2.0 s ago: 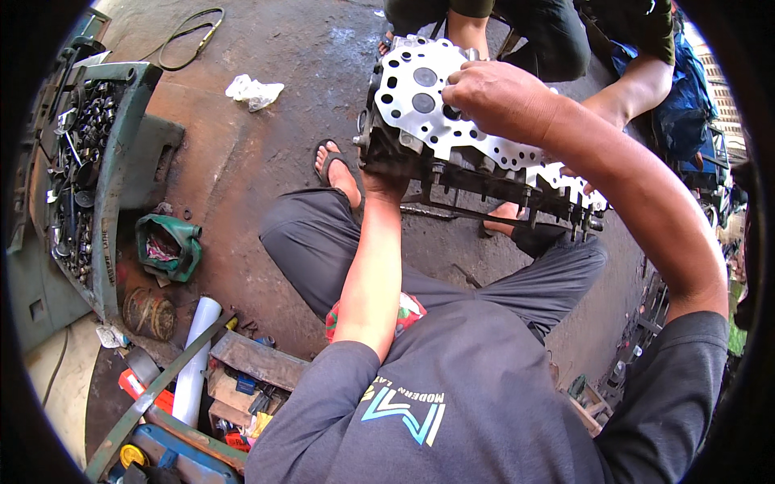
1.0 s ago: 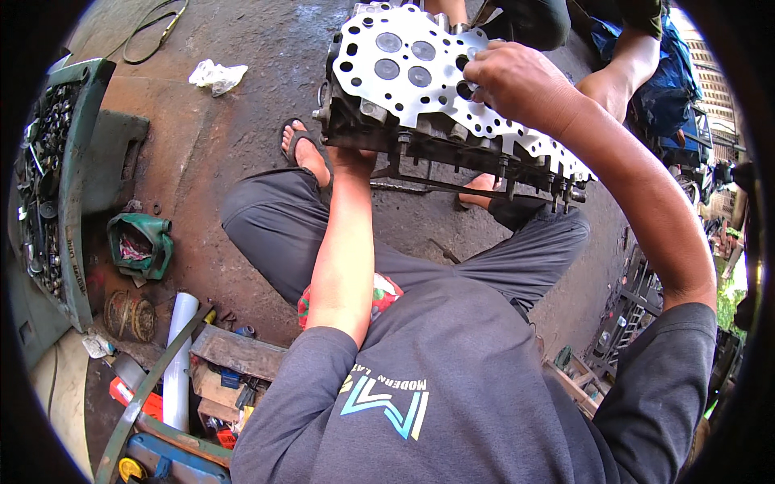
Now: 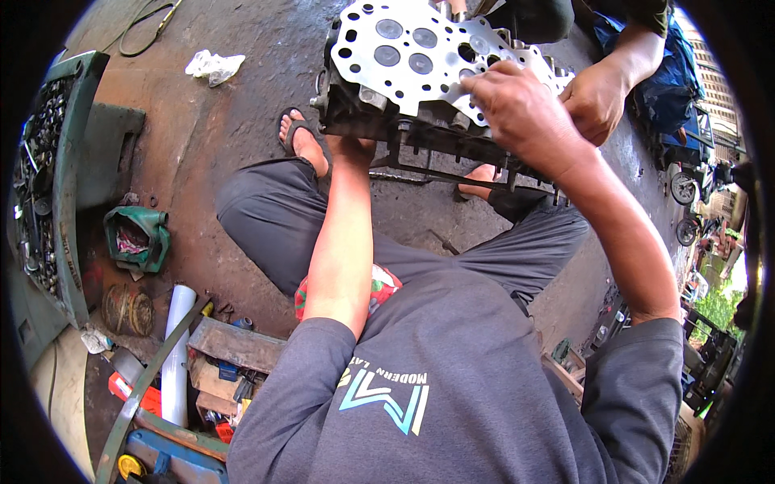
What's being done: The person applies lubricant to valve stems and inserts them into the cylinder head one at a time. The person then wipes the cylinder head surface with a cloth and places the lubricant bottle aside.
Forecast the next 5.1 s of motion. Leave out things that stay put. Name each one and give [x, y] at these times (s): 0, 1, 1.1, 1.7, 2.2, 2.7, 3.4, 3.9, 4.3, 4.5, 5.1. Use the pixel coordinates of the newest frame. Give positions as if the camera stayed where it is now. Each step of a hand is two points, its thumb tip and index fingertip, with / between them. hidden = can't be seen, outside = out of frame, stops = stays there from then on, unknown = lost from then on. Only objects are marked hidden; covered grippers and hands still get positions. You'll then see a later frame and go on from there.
red patterned cloth: [377, 286] [377, 286] [377, 286] [377, 286] [377, 286] [377, 286] [377, 286] [347, 289] [421, 318] [512, 214] [479, 234]
left hand: [330, 92]/[347, 70] [329, 93]/[342, 77] [330, 94]/[343, 77] [327, 93]/[342, 76] [330, 92]/[341, 77] [331, 94]/[342, 78] [343, 150]/[325, 153] [355, 321]/[358, 305] [378, 351]/[389, 288] [536, 314]/[511, 212] [474, 252]/[464, 208]
right hand: [476, 93]/[470, 76] [471, 54]/[470, 41] [483, 55]/[473, 36] [504, 62]/[496, 52] [510, 56]/[495, 37] [503, 93]/[496, 82] [514, 171]/[507, 133] [504, 245]/[500, 223] [482, 240]/[428, 233] [506, 172]/[454, 147] [503, 226]/[419, 203]

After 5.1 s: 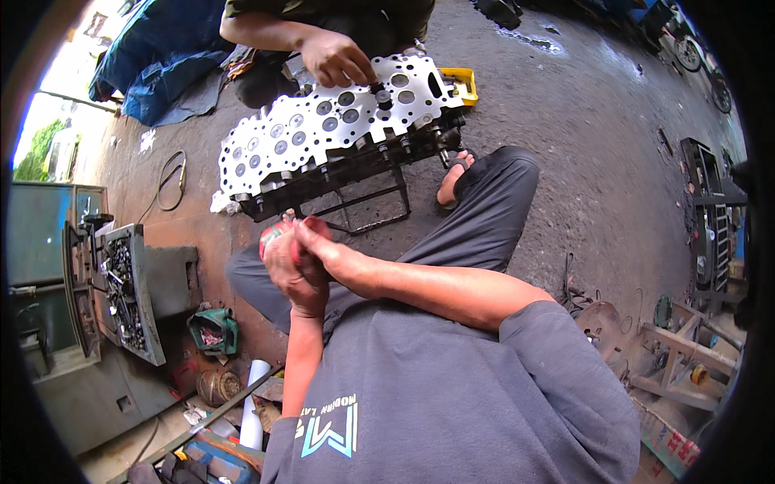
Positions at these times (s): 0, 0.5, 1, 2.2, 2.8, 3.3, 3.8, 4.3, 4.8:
red patterned cloth: [288, 240] [273, 300] [279, 291] [221, 139] hidden hidden hidden hidden hidden
left hand: [303, 252]/[290, 228] [281, 303]/[274, 286] [280, 291]/[266, 281] [224, 142]/[223, 124] [428, 105]/[452, 94] [396, 89]/[432, 95] [335, 89]/[373, 101] [332, 91]/[355, 100] [339, 86]/[366, 84]
right hand: [295, 226]/[274, 239] [426, 209]/[415, 211] [486, 204]/[482, 199] [502, 315]/[499, 309] unknown

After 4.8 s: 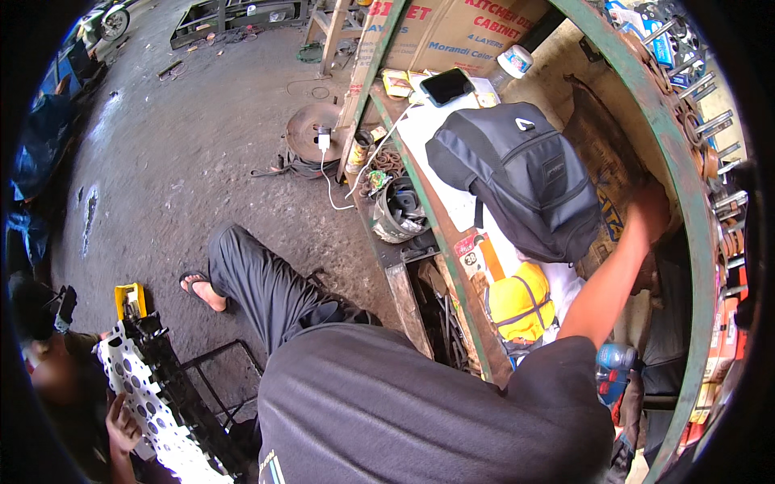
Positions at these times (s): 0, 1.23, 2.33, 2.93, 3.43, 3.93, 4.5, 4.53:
flattened brown cardboard box: [609, 181] [182, 49] [172, 246] [88, 195] [141, 241] [159, 238] [150, 240] [150, 240]
left hand: [135, 417]/[129, 397] outside outside outside outside outside outside outside

